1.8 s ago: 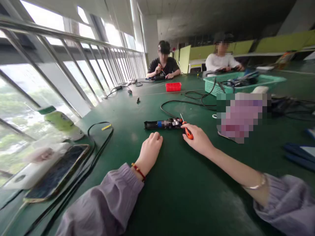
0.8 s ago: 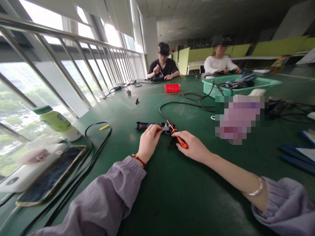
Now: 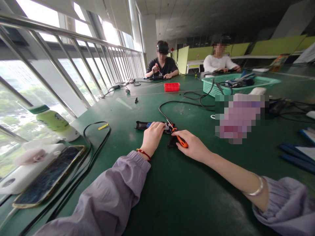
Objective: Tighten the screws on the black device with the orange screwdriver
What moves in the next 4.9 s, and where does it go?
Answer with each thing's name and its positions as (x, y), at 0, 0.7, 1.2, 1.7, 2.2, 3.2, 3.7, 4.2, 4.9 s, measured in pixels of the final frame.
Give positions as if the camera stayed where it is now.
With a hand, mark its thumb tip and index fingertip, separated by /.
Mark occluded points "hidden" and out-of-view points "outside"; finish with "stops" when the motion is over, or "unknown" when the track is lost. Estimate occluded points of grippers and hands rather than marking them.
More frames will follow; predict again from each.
left hand: (164, 128)/(165, 128) (166, 129)/(166, 129) (166, 126)/(167, 126) (165, 126)/(166, 126) (167, 127)/(166, 127) (163, 125)/(165, 123) (170, 129)/(171, 128) stops
right hand: (178, 144)/(171, 136) (179, 145)/(172, 137) (179, 145)/(172, 137) (180, 145)/(173, 136) (178, 144)/(171, 137) (179, 145)/(172, 137) (179, 145)/(172, 137) (178, 144)/(177, 133) (180, 140)/(177, 131)

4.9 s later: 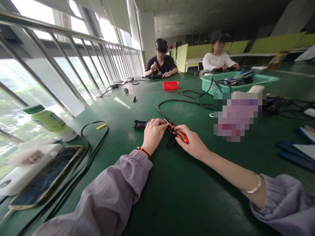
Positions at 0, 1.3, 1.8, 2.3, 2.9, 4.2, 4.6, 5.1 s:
orange-handled screwdriver: (177, 132) (182, 124) (174, 117) (174, 112) (174, 113) (172, 115) (173, 118) (173, 114)
left hand: (167, 127)/(169, 126) (160, 131)/(157, 123) (163, 132)/(158, 124) (163, 132)/(158, 124) (162, 131)/(163, 127) stops
right hand: (177, 139)/(174, 130) (183, 126)/(186, 123) (173, 115)/(175, 117) (172, 103)/(176, 108) (175, 113)/(177, 104) (168, 115)/(179, 115) (164, 112)/(180, 116) (168, 112)/(176, 111)

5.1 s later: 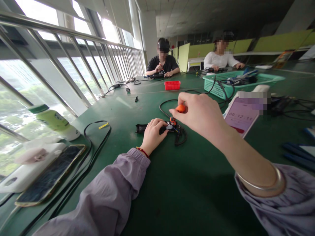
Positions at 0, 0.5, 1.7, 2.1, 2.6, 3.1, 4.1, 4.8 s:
right hand: (172, 112)/(180, 111) (175, 110)/(175, 101) (173, 106)/(178, 110) (174, 106)/(178, 111) (172, 111)/(175, 102) (172, 108)/(176, 109) stops

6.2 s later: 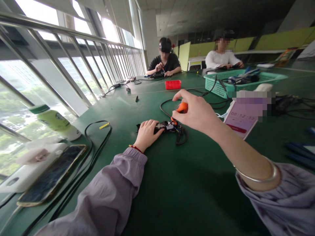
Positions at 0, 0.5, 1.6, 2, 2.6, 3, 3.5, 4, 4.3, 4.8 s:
right hand: (173, 112)/(174, 104) (171, 106)/(176, 107) (174, 107)/(176, 107) (173, 109)/(174, 100) (172, 107)/(175, 105) (173, 111)/(174, 99) (170, 107)/(177, 104) (172, 109)/(175, 104) (172, 108)/(175, 106) (171, 112)/(173, 95)

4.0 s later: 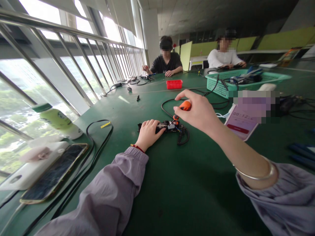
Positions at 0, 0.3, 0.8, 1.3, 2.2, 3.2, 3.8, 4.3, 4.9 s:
orange-handled screwdriver: (181, 111) (181, 112) (179, 108) (182, 113) (181, 112) (171, 156) (171, 156) (171, 155) (171, 151)
black corded device: (160, 127) (160, 126) (160, 127) (160, 127) (160, 127) (133, 129) (101, 128) (103, 127) (103, 125)
left hand: (165, 129)/(160, 125) (165, 129)/(160, 125) (165, 129)/(160, 125) (165, 129)/(161, 125) (165, 129)/(160, 126) (138, 130)/(131, 128) (106, 129)/(100, 125) (108, 127)/(103, 122) (108, 126)/(103, 120)
right hand: (175, 109)/(177, 104) (175, 108)/(178, 106) (173, 111)/(176, 95) (173, 108)/(178, 101) (174, 110)/(177, 104) (172, 163)/(165, 159) (174, 164)/(165, 159) (174, 163)/(165, 159) (173, 159)/(166, 155)

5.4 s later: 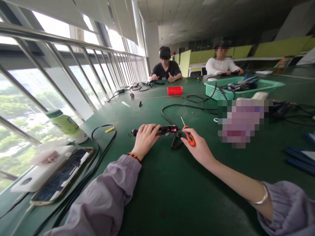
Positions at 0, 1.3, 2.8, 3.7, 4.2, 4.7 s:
orange-handled screwdriver: (188, 134) (189, 138) (183, 141) stops
black corded device: (157, 131) (163, 135) (165, 139) stops
left hand: (160, 135)/(160, 126) (128, 139)/(131, 136) (166, 139)/(169, 139) (165, 139)/(166, 137) (165, 158)/(168, 157) (171, 149)/(173, 150)
right hand: (183, 139)/(183, 134) (187, 145)/(184, 139) (180, 152)/(180, 144) stops

